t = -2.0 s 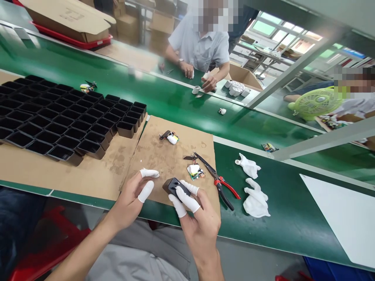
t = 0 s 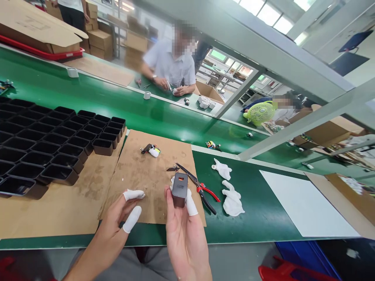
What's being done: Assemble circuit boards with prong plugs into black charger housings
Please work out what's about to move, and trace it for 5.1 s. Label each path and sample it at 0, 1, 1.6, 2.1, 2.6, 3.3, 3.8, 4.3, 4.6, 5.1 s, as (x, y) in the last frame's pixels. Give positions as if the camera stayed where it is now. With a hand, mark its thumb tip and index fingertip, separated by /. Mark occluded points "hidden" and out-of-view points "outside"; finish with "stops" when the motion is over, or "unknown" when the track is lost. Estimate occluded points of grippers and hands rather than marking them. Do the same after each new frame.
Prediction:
assembled black charger: (180, 189) (185, 131) (171, 119) (106, 99) stops
black charger housing: (103, 147) (103, 147) (103, 147) (104, 142) (128, 163) (136, 147) (135, 143) (134, 143) (134, 144) (153, 162)
circuit board with prong plug: (212, 145) (212, 145) (212, 145) (212, 145) (212, 145) (212, 145) (156, 125) (147, 120) (140, 116) (185, 160)
right hand: (192, 191)/(182, 180) (180, 138)/(183, 130) (168, 115)/(172, 111) (112, 148)/(112, 145) (130, 170)/(131, 173) (152, 150)/(153, 147) (156, 131)/(161, 129) (149, 124)/(151, 118) (139, 119)/(143, 115) (188, 169)/(186, 146)

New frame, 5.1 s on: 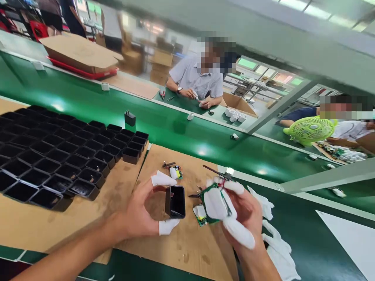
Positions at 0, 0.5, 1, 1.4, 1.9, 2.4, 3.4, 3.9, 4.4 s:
black charger housing: (175, 201) (175, 215) (172, 221) (170, 219) (170, 219) (170, 219) (171, 223) stops
circuit board with prong plug: (216, 201) (214, 220) (195, 227) (192, 224) (190, 222) (189, 218) (191, 224) (189, 225) (188, 224)
left hand: (177, 218)/(176, 187) (176, 221)/(181, 195) (178, 227)/(189, 201) (175, 226)/(189, 201) (176, 225)/(188, 203) (180, 229)/(187, 204) (175, 227)/(188, 204) (180, 230)/(187, 209) (181, 232)/(185, 208)
right hand: (223, 223)/(217, 183) (210, 253)/(222, 197) (189, 250)/(211, 211) (186, 242)/(203, 212) (187, 238)/(206, 208) (183, 236)/(198, 205) (190, 234)/(202, 211) (187, 235)/(202, 210) (184, 237)/(200, 209)

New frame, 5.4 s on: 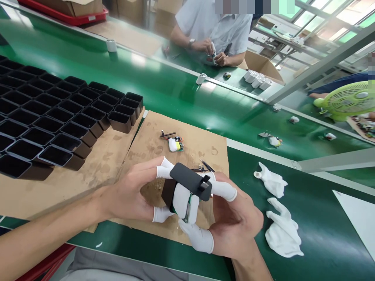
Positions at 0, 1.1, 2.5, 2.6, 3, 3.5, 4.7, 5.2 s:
black charger housing: (168, 194) (170, 194) (173, 191) (173, 191) (173, 189) (172, 189) (161, 263) outside
circuit board with prong plug: (184, 200) (184, 199) (182, 190) (181, 190) (181, 188) (179, 188) (167, 212) (154, 228)
left hand: (175, 207)/(185, 186) (178, 214)/(185, 187) (174, 200)/(188, 181) (174, 200)/(186, 182) (175, 200)/(185, 182) (173, 199)/(184, 180) outside/(144, 261) outside/(130, 256)
right hand: (179, 214)/(196, 183) (176, 211)/(190, 184) (173, 200)/(182, 171) (169, 201)/(179, 170) (167, 200)/(179, 169) (173, 197)/(180, 169) (183, 276)/(164, 231) outside/(149, 258)

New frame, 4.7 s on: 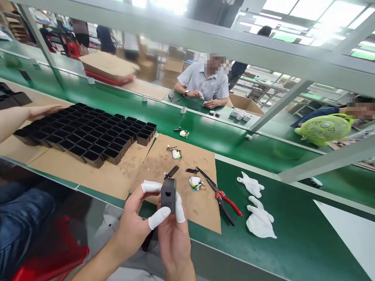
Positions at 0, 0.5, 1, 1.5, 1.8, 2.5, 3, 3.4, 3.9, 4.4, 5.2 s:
black charger housing: (169, 196) (167, 199) (161, 201) (162, 189) (161, 194) (163, 197) (164, 196) (163, 198) (161, 195) (160, 195) (158, 192)
circuit board with prong plug: (172, 173) (167, 176) (165, 178) (164, 173) (167, 189) (164, 194) (165, 193) (165, 194) (164, 192) (162, 191) (160, 189)
left hand: (167, 206)/(162, 193) (167, 211)/(155, 190) (164, 205)/(150, 187) (160, 197)/(161, 184) (157, 202)/(156, 184) (152, 205)/(158, 193) (156, 205)/(159, 192) (158, 205)/(163, 192) (158, 203)/(160, 189) (159, 199)/(159, 190) (151, 205)/(156, 196)
right hand: (179, 197)/(170, 190) (174, 201)/(162, 199) (169, 201)/(165, 198) (170, 204)/(176, 191) (163, 198)/(167, 186) (164, 200)/(165, 186) (165, 201)/(166, 190) (164, 179)/(164, 181) (170, 203)/(160, 190) (167, 200)/(161, 188) (165, 202)/(157, 185)

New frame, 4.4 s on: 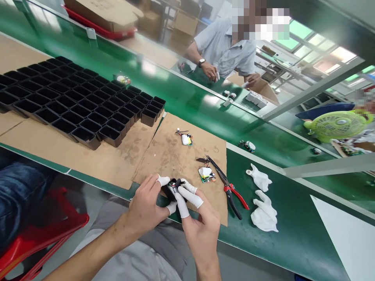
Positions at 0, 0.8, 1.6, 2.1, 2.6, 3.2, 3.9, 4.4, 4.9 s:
black charger housing: (172, 190) (169, 187) (176, 185) (181, 188) (179, 186) (180, 185) (186, 191) (182, 189) (181, 189)
circuit board with prong plug: (175, 187) (172, 183) (179, 181) (185, 184) (182, 182) (181, 182) (184, 188) stops
left hand: (169, 193)/(170, 184) (160, 198)/(167, 191) (165, 200)/(175, 187) (174, 199)/(171, 176) (162, 183)/(163, 175) (176, 184)/(183, 180) (176, 185)/(183, 185) (175, 187)/(181, 182) (173, 189)/(184, 185)
right hand: (181, 197)/(177, 186) (178, 199)/(172, 184) (182, 200)/(180, 187) (187, 199)/(187, 189) (183, 197)/(179, 186) (184, 194)/(179, 188) (188, 205)/(194, 194) (185, 199)/(183, 188) (187, 201)/(184, 191)

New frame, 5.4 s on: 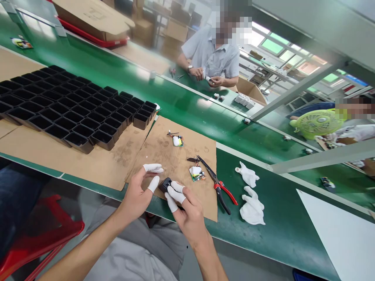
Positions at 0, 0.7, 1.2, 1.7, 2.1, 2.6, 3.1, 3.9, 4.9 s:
black charger housing: (166, 186) (190, 190) (183, 183) (181, 184) (175, 183) (180, 185) (180, 190) (175, 192) (176, 186)
circuit board with prong plug: (168, 183) (178, 181) (185, 180) (185, 181) (178, 179) (180, 182) (180, 188) (175, 191) (178, 184)
left hand: (158, 175)/(161, 168) (158, 174)/(158, 168) (160, 179)/(162, 174) (160, 180)/(164, 176) (160, 179)/(164, 176) (170, 188)/(177, 185) (178, 193)/(182, 186) (169, 195)/(171, 187) (157, 184)/(157, 175)
right hand: (171, 197)/(167, 188) (197, 189)/(193, 182) (183, 191)/(183, 182) (184, 197)/(184, 185) (178, 191)/(174, 183) (175, 190)/(182, 179) (178, 194)/(181, 181) (185, 198)/(186, 196) (177, 197)/(171, 187)

